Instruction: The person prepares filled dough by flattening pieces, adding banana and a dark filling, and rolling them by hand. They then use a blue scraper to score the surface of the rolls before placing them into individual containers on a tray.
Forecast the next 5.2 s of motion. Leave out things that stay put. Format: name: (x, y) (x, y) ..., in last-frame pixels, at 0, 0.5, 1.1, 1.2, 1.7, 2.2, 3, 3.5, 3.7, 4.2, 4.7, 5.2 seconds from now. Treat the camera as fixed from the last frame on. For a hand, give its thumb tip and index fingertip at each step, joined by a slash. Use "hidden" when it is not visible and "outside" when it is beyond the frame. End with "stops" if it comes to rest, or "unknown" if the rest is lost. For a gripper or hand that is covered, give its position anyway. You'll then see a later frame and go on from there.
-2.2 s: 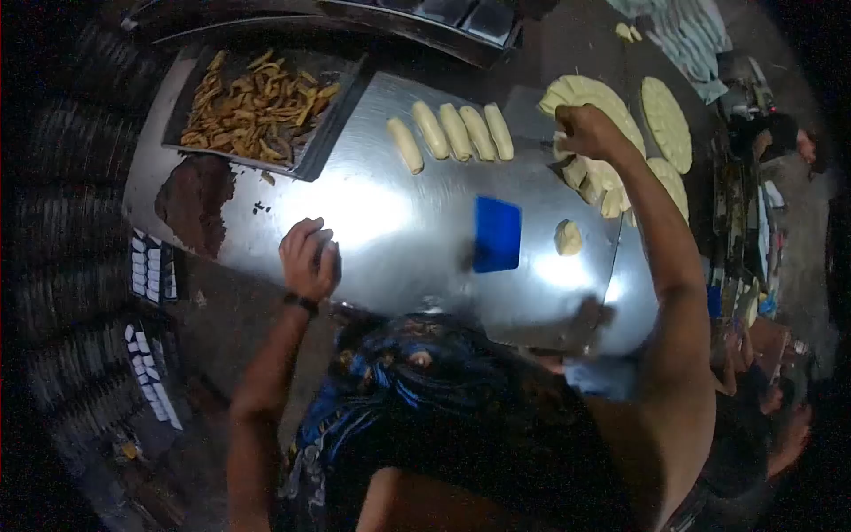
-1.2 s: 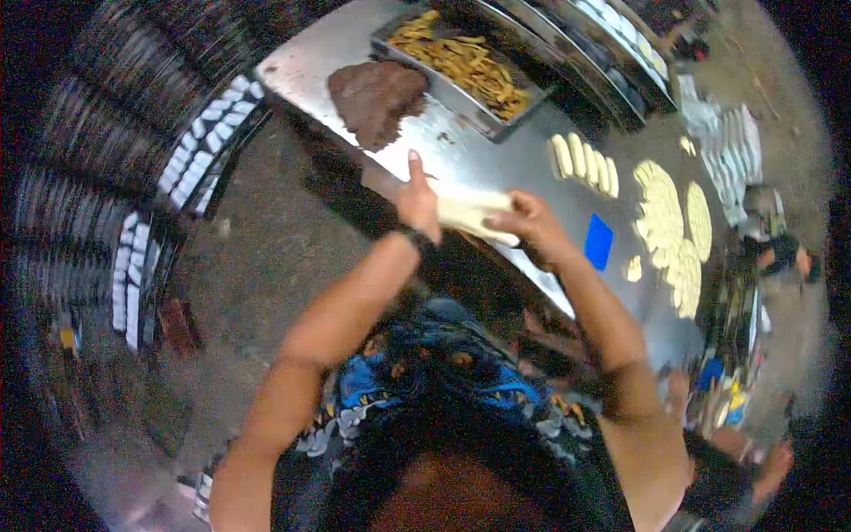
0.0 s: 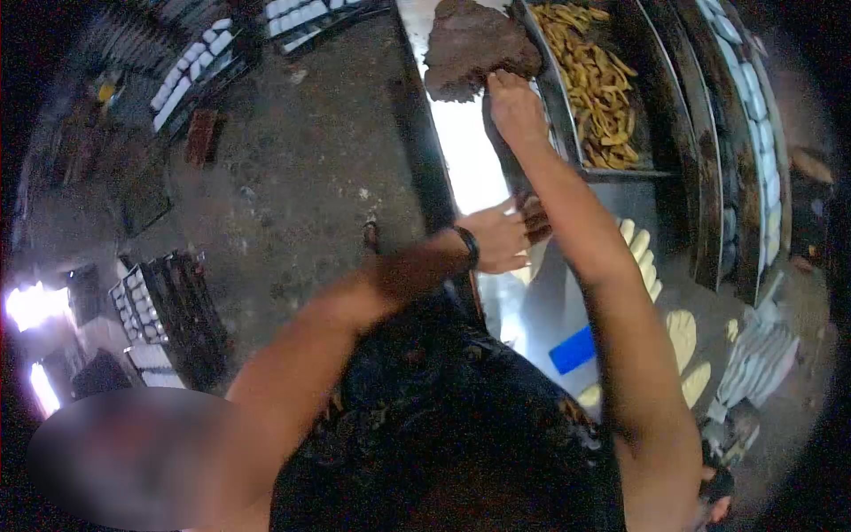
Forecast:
pale dough piece: (529, 253) (531, 239) (522, 249) (522, 249) (522, 249) (522, 249) (522, 261) (519, 261) (514, 272) (514, 267) (514, 261) (604, 231)
dab of dark filling: (493, 80) (553, 176) (538, 222) (536, 229) (536, 229) (536, 229) hidden hidden hidden hidden hidden hidden
banana slice: hidden hidden hidden hidden (620, 131) (535, 217) hidden hidden hidden hidden hidden hidden
left hand: (521, 264)/(514, 244) (464, 317)/(506, 291) (504, 172)/(513, 162) (508, 169)/(518, 159) (509, 169)/(518, 159) (518, 193)/(528, 173) (515, 275)/(533, 242) (498, 316)/(518, 278) (483, 318)/(501, 289) (366, 232)/(378, 231) (440, 216)/(450, 208) (535, 282)/(536, 274)
right hand: (493, 95)/(494, 78) (553, 182)/(556, 169) (540, 176)/(566, 155) (586, 172)/(587, 159) (632, 146)/(626, 131) (553, 228)/(558, 219) (543, 267)/(547, 246) (512, 300)/(519, 278) (506, 317)/(513, 305) (494, 274)/(508, 253) (507, 271)/(532, 248) (622, 331)/(631, 319)

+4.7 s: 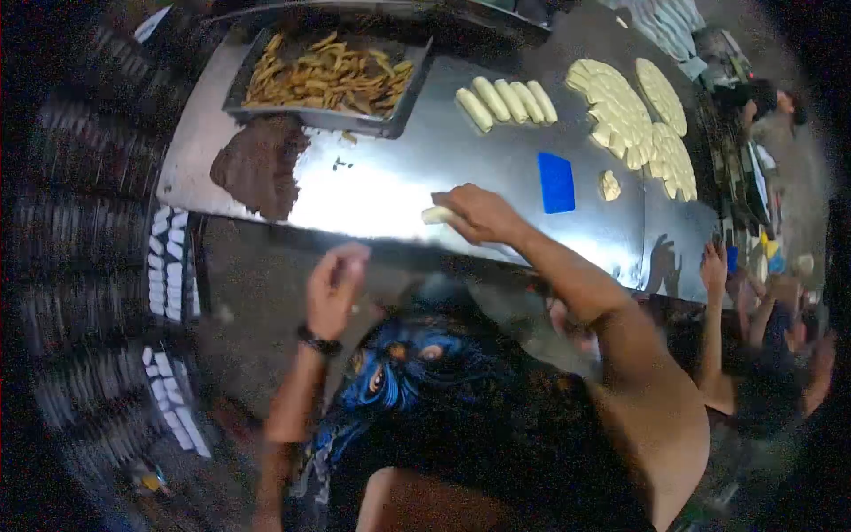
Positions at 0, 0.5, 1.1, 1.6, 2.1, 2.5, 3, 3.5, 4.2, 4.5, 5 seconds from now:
pale dough piece: (440, 214) (454, 120) stops
pale dough piece: (601, 136) (601, 136) (569, 111) (372, 188) (738, 116) (441, 185) (452, 197) (433, 191) (440, 193) stops
dab of dark filling: hidden hidden hidden hidden hidden hidden (279, 175) (421, 171) (435, 182) stops
banana slice: hidden hidden hidden hidden hidden hidden hidden hidden hidden (383, 63) (405, 91)
left hand: (359, 264)/(360, 252) (457, 206)/(454, 201) (517, 130)/(506, 119) (301, 165)/(344, 193) (326, 194)/(350, 189) (450, 200)/(438, 172) (448, 206)/(436, 212) (464, 279)/(466, 234) (369, 185)/(367, 176) stops
right hand: (442, 225)/(434, 195) (557, 136)/(549, 123) (579, 119)/(575, 101) (371, 149)/(384, 165) (591, 133)/(592, 98) (438, 211)/(448, 210) (294, 177)/(281, 177) (428, 182)/(416, 169) (395, 71)/(389, 68) (403, 61)/(394, 60) (415, 92)/(409, 84)

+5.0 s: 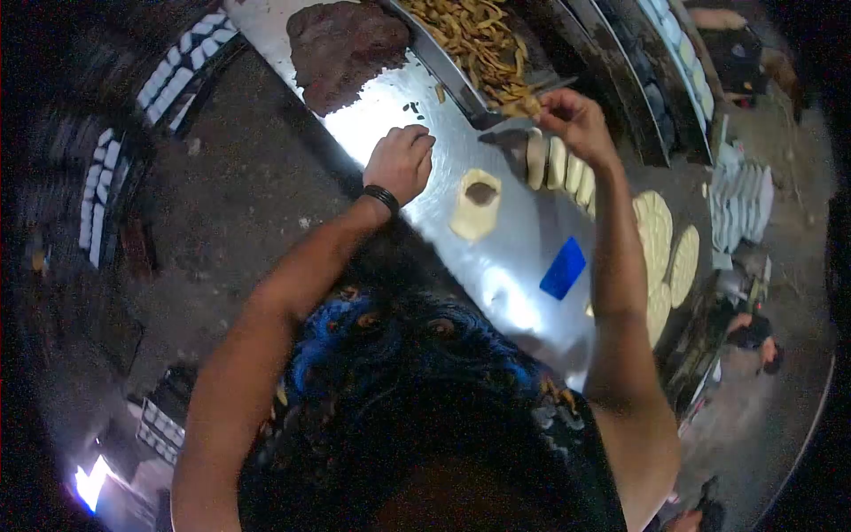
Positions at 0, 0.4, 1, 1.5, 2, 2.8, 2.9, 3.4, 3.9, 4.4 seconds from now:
pale dough piece: (475, 205) (474, 209) (477, 212) (477, 221) (479, 215) (482, 204) (533, 140) (515, 156) stops
pale dough piece: hidden hidden hidden hidden hidden hidden hidden (633, 248) (645, 243) (600, 209)
banana slice: (529, 105) (480, 186) hidden hidden hidden hidden hidden hidden hidden hidden
left hand: (426, 154)/(430, 142) (460, 178)/(461, 158) (468, 241)/(473, 220) (465, 263)/(473, 233) (408, 281)/(410, 267) (371, 236)/(373, 231) (401, 227)/(401, 222) (488, 257)/(484, 256) (562, 245)/(563, 243) (622, 197)/(613, 181)
right hand: (537, 114)/(537, 103) (486, 188)/(490, 177) (491, 238)/(482, 219) (478, 256)/(476, 231) (458, 241)/(462, 224) (486, 211)/(502, 190) (515, 174)/(536, 158) (625, 247)/(626, 231) (646, 245)/(651, 239) (632, 242)/(631, 209)

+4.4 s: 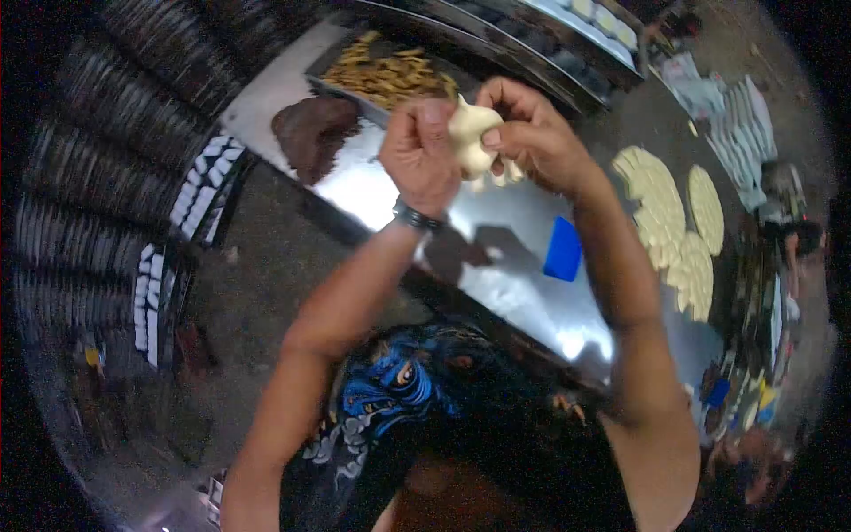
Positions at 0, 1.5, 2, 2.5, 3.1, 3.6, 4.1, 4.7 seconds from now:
pale dough piece: (473, 138) (452, 222) (443, 207) (444, 218) stops
dab of dark filling: hidden (313, 158) (373, 157) (403, 177) (438, 200) (438, 200) (438, 200) hidden
banana slice: hidden hidden hidden hidden (408, 52) (415, 61) (431, 192) hidden
left hand: (433, 106)/(441, 107) (443, 228)/(438, 201) (452, 284)/(458, 241) (402, 253)/(405, 244) (384, 181)/(380, 172) (382, 183)/(379, 174) (419, 195)/(416, 183) (442, 236)/(432, 218)
right hand: (486, 136)/(478, 118) (324, 166)/(313, 157) (378, 160)/(373, 158) (397, 153)/(396, 138) (416, 58)/(413, 46) (429, 63)/(424, 60) (445, 193)/(440, 184) (462, 222)/(448, 206)

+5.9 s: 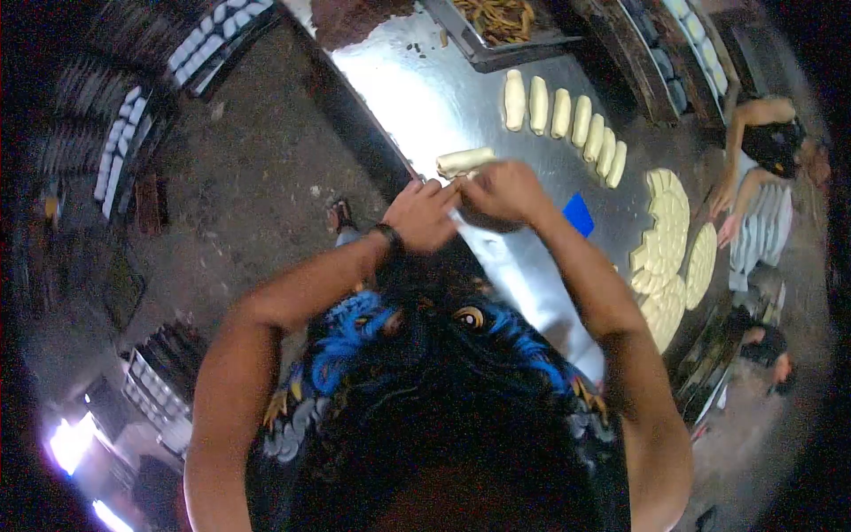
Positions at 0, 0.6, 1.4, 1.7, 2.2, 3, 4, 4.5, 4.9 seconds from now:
pale dough piece: (465, 162) (445, 118) hidden hidden hidden hidden hidden hidden hidden
pale dough piece: hidden hidden (664, 282) (637, 277) (585, 173) hidden (437, 99) (441, 106) (441, 106)
dab of dark filling: hidden hidden hidden hidden hidden hidden (371, 42) (460, 72) (441, 92)
left hand: (457, 230)/(464, 190) (286, 177)/(294, 171) (434, 154)/(437, 150) (488, 169)/(487, 168) (556, 137)/(556, 139) (335, 57)/(358, 68) (433, 168)/(450, 126) (393, 164)/(400, 149) (387, 55)/(388, 53)
right hand: (474, 189)/(470, 170) (435, 117)/(449, 84) (532, 183)/(536, 169) (633, 262)/(637, 260) (570, 180)/(579, 172) outside (373, 41)/(371, 38) (440, 54)/(435, 46) (441, 4)/(440, 3)

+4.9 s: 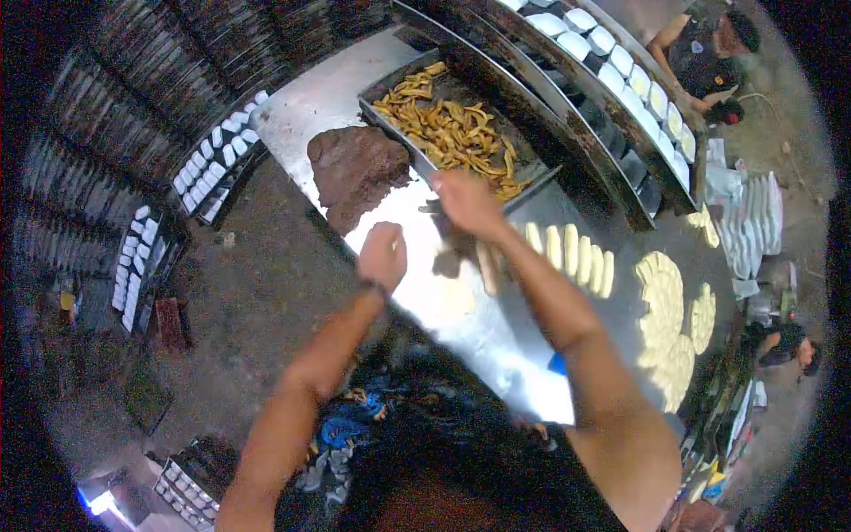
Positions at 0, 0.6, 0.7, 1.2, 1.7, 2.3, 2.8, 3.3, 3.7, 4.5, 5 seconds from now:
pale dough piece: (452, 281) (452, 281) (452, 281) (449, 282) (450, 283) (451, 294) (454, 299) (438, 297) (425, 296) (465, 264) (465, 264)
small dough lump: (611, 372) (611, 372) (611, 372) (611, 372) (611, 372) (611, 372) (611, 372) (611, 372) (611, 372) (611, 370) (540, 326)
banana slice: hidden (470, 107) (478, 115) (444, 256) hidden hidden hidden hidden hidden hidden hidden
left hand: (397, 238)/(397, 233) (401, 241)/(398, 233) (401, 239)/(398, 232) (430, 257)/(428, 246) (437, 315)/(442, 299) (456, 343)/(444, 305) (456, 359)/(449, 319) (377, 365)/(380, 347) (361, 306)/(369, 286) (446, 235)/(446, 201) (544, 312)/(539, 312)
right hand: (437, 187)/(434, 180) (471, 108)/(473, 105) (482, 116)/(480, 112) (453, 263)/(444, 250) (465, 317)/(453, 300) (468, 325)/(457, 307) (465, 345)/(456, 323) (440, 337)/(438, 319) (424, 305)/(431, 268) (615, 361)/(622, 359) (545, 335)/(547, 323)

